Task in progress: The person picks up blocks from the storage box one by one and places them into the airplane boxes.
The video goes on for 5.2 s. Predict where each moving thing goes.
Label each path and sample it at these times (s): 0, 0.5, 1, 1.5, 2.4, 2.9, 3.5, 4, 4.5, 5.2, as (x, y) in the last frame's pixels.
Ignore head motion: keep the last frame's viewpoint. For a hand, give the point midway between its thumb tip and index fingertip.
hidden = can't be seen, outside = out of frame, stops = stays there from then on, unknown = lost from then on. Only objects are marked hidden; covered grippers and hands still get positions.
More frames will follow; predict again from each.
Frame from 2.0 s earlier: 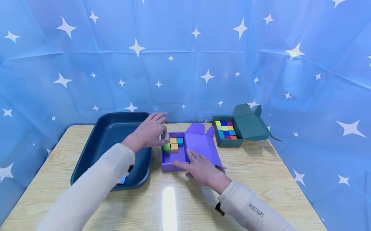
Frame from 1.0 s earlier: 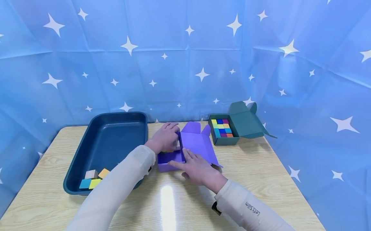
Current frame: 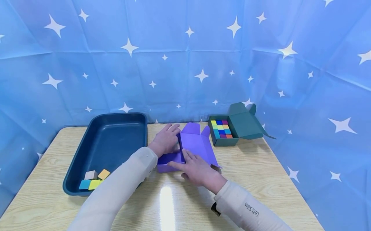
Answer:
orange cube: (104, 175) (104, 175) (104, 175) (104, 175) (106, 174) (105, 172) (104, 161) (130, 146) (161, 145) (164, 151)
left hand: (180, 147) (159, 133) (126, 144) (104, 169) (109, 174) (108, 174) (105, 162) (133, 147) (165, 144) (169, 153)

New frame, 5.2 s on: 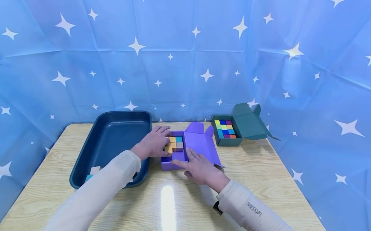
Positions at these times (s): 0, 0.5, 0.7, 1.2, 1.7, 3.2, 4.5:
light blue cube: (120, 178) (120, 178) (120, 178) (120, 178) (120, 178) (120, 177) (132, 148)
left hand: (173, 151) (172, 150) (171, 150) (171, 147) (142, 148) (124, 178) (135, 149)

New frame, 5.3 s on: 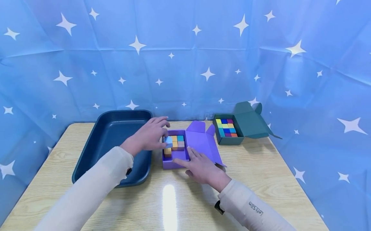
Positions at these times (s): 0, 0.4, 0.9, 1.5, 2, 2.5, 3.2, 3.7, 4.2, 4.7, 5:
light blue cube: (168, 142) (175, 145) (176, 149) stops
left hand: (172, 142) (178, 145) (178, 150) (179, 149) (172, 145) (139, 145) (109, 162) (104, 168) (102, 167) stops

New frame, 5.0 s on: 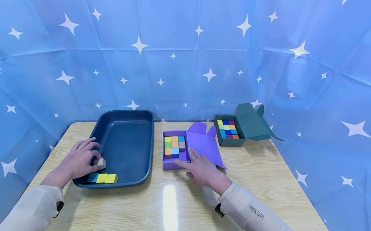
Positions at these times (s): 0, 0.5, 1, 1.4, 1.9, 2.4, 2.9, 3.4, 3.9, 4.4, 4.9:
beige wooden cube: (100, 164) (108, 155) (127, 148) (147, 143) (171, 140) (180, 146) (183, 149) (184, 152) stops
left hand: (103, 164) (110, 155) (131, 148) (152, 143) (175, 141) (186, 147) (187, 150) (189, 148) (186, 148) (163, 138) (122, 149)

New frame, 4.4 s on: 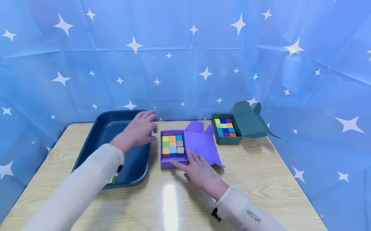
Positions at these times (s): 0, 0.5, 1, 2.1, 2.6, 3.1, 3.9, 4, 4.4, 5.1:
teal cube: (90, 179) (90, 179) (90, 179) (91, 175) (93, 163) (110, 147) (151, 145) (154, 146) (165, 149) (166, 154)
left hand: (161, 137) (119, 149) (105, 171) (96, 178) (97, 165) (114, 149) (156, 146) (159, 146) (171, 149) (171, 154)
right hand: (181, 168) (182, 168) (182, 168) (182, 168) (182, 168) (189, 162) (197, 162) stops

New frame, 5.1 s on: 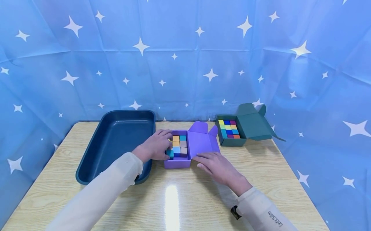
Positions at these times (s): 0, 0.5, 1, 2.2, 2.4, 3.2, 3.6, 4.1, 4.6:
left hand: (175, 155) (173, 152) (173, 150) (170, 150) (157, 145) (112, 167) (110, 168) (110, 170) (110, 174)
right hand: (200, 162) (200, 162) (198, 163) (197, 163) (198, 163) (193, 164) (193, 159) (192, 157) (192, 156)

